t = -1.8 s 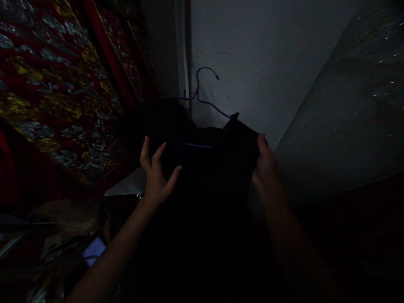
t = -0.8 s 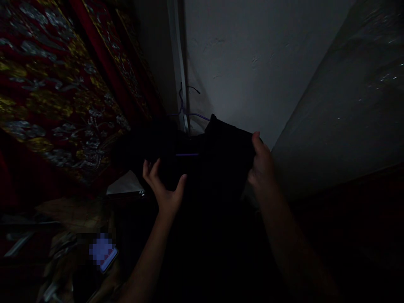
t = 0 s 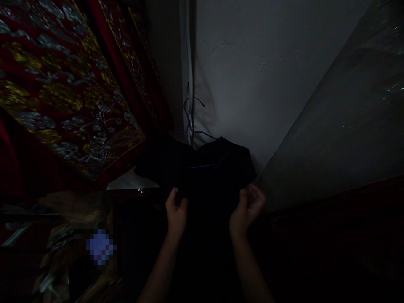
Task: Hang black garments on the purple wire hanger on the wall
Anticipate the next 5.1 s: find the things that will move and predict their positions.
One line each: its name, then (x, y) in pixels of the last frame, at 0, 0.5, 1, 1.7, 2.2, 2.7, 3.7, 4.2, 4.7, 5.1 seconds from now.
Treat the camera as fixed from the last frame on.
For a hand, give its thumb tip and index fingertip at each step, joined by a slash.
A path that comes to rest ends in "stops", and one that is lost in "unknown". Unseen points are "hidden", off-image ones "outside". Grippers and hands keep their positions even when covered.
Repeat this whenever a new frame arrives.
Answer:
black garment: (203, 206) (193, 206) (193, 205) (196, 206) (192, 208) (186, 219) (202, 239) (187, 240) (187, 240) (183, 237)
left hand: (187, 198)/(185, 193) (185, 200)/(182, 193) (195, 208)/(192, 198) (199, 199)/(199, 199) (187, 148)/(186, 150) (143, 189)/(144, 189) (186, 215)/(179, 223) (151, 195)/(156, 192) (138, 189)/(143, 190) (140, 187)/(145, 179)
right hand: (240, 186)/(241, 184) (191, 205)/(189, 212) (195, 200)/(196, 209) (197, 143)/(197, 155) (194, 161)/(194, 171) (190, 200)/(192, 209) (197, 176)/(192, 164) (209, 173)/(209, 173) (200, 169)/(206, 177) (195, 169)/(202, 178)

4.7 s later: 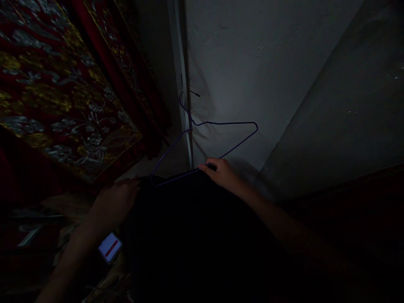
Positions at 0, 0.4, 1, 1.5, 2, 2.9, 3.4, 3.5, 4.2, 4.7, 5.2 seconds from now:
black garment: (189, 236) (184, 233) (193, 222) (199, 211) (192, 206) (179, 219) (196, 212) (199, 203) (198, 189) (199, 192) (187, 196)
purple wire hanger: (194, 143) (194, 143) (194, 143) (194, 143) (194, 143) (169, 163) (177, 162) (200, 139) (193, 113) (189, 120) (189, 120)
left hand: (138, 188)/(143, 188) (139, 186)/(145, 178) (151, 149)/(156, 144) (144, 142)/(140, 133) (151, 136)/(155, 139) (196, 161)/(199, 160) (190, 164)/(194, 136) (182, 158)/(185, 134) (163, 175)/(158, 170) (167, 185)/(161, 180) (168, 192)/(164, 187)
right hand: (199, 165)/(206, 172) (194, 165)/(201, 173) (217, 174)/(220, 142) unknown

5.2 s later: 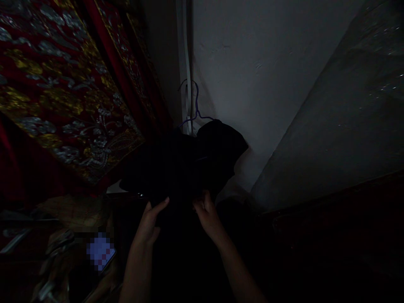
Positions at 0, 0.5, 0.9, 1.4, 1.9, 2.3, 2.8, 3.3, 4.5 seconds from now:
black garment: (186, 202) (183, 200) (194, 195) (199, 199) (192, 199) (186, 202) (184, 209) (192, 229) (203, 228)
left hand: (168, 197)/(164, 192) (163, 194)/(142, 188) (200, 204)/(201, 205) (196, 172)/(196, 157) (179, 136)/(178, 138) (126, 145)/(129, 147) (135, 153)/(141, 153) (166, 184)/(171, 190) (176, 208)/(181, 204)
right hand: (193, 198)/(194, 194) (194, 204)/(196, 213) (199, 186)/(199, 196) (203, 143)/(203, 154) (192, 164)/(195, 175) (197, 197)/(201, 207) (192, 200)/(195, 210) (201, 193)/(202, 202) (203, 154)/(197, 149)

